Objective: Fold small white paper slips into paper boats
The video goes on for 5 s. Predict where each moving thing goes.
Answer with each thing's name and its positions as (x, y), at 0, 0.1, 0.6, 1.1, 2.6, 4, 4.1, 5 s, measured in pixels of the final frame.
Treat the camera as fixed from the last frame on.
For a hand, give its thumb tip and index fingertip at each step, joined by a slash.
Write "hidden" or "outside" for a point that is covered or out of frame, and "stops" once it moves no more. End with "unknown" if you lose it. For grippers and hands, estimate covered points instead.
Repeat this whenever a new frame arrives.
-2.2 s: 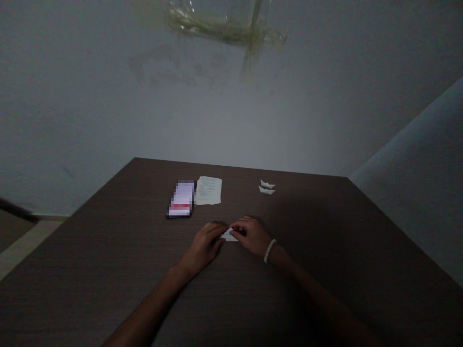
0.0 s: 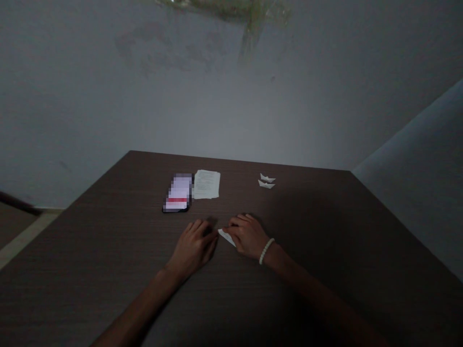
small folded white paper slip: (227, 237) (226, 238) (226, 238) (224, 237) (229, 225) (229, 224) (230, 224) (226, 227)
left hand: (216, 239)/(218, 238) (215, 239)/(218, 237) (215, 237)/(220, 234) (216, 238)/(219, 237) (221, 233)/(224, 235) (224, 230)/(224, 230) (223, 231)/(224, 231) (221, 229)/(222, 223)
right hand: (228, 234)/(224, 235) (229, 234)/(223, 234) (231, 236)/(219, 232) (228, 235)/(222, 236) (236, 233)/(234, 224) (236, 229)/(235, 229) (237, 227)/(236, 228) (233, 230)/(232, 232)

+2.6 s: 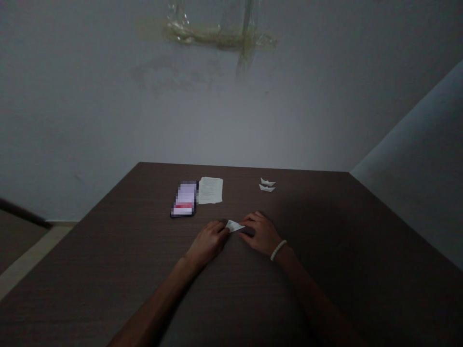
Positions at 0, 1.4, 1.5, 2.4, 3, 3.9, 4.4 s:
left hand: (226, 235)/(229, 237) (228, 232)/(229, 232) (228, 232)/(229, 233) (226, 231)/(227, 225) (226, 226)/(225, 221) (225, 227)/(229, 219) (226, 228)/(230, 219)

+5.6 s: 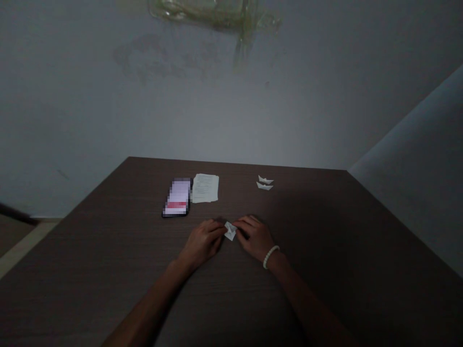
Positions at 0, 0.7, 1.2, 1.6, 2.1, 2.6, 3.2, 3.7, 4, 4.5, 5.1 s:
left hand: (222, 234)/(229, 231) (220, 237)/(227, 235) (224, 238)/(232, 227) (229, 234)/(232, 227) (229, 234)/(232, 223) (228, 234)/(232, 222) (229, 233)/(232, 223) (229, 234)/(232, 223) (230, 235)/(230, 225) (229, 235)/(229, 225) (224, 238)/(223, 239)
right hand: (238, 230)/(231, 226) (237, 233)/(231, 231) (236, 233)/(231, 234) (237, 235)/(232, 234) (236, 229)/(235, 230) (237, 231)/(232, 225) (241, 234)/(234, 231) (241, 235)/(239, 237) (235, 229)/(241, 236) (234, 229)/(229, 225) (234, 228)/(230, 225)

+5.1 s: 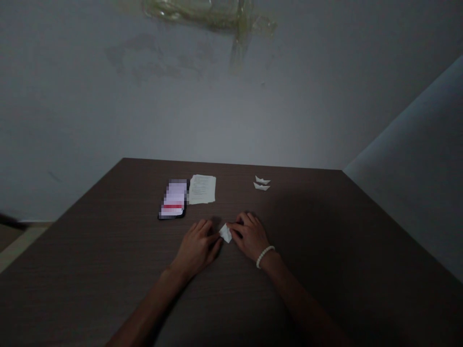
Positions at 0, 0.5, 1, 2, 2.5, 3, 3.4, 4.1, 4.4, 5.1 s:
right hand: (231, 230)/(227, 227) (226, 231)/(227, 226) (227, 239)/(227, 225) unknown

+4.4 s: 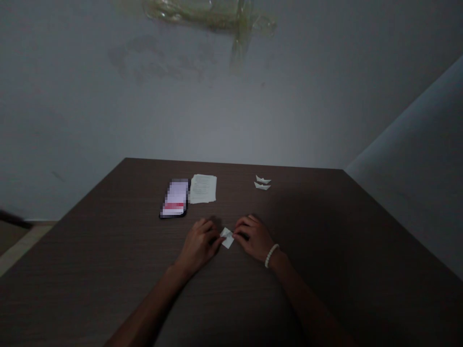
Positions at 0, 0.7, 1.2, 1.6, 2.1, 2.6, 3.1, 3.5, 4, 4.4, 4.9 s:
left hand: (224, 238)/(220, 241) (221, 234)/(220, 241) (220, 234)/(217, 240) (221, 233)/(218, 239) (220, 233)/(217, 238) (223, 235)/(217, 239) (218, 235)/(218, 238) (213, 231)/(219, 231) (221, 244)/(229, 244) stops
right hand: (233, 234)/(234, 237) (233, 233)/(236, 236) (231, 233)/(236, 235) (231, 233)/(236, 235) (231, 232)/(236, 235) (232, 232)/(236, 235) (231, 232)/(236, 235) (232, 231)/(236, 232) (233, 231)/(238, 231) (242, 223)/(243, 225) (237, 233)/(234, 232)

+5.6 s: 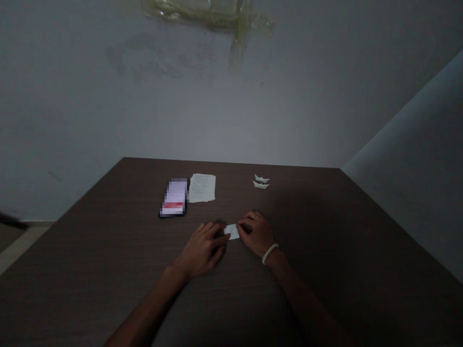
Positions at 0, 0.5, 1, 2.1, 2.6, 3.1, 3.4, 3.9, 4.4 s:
right hand: (238, 225)/(237, 226) (232, 230)/(232, 231) (229, 234)/(232, 230) (228, 238)/(233, 231) (233, 230)/(234, 233) (232, 229)/(233, 233) (233, 229)/(233, 231) (238, 224)/(237, 227) (235, 232)/(233, 232)

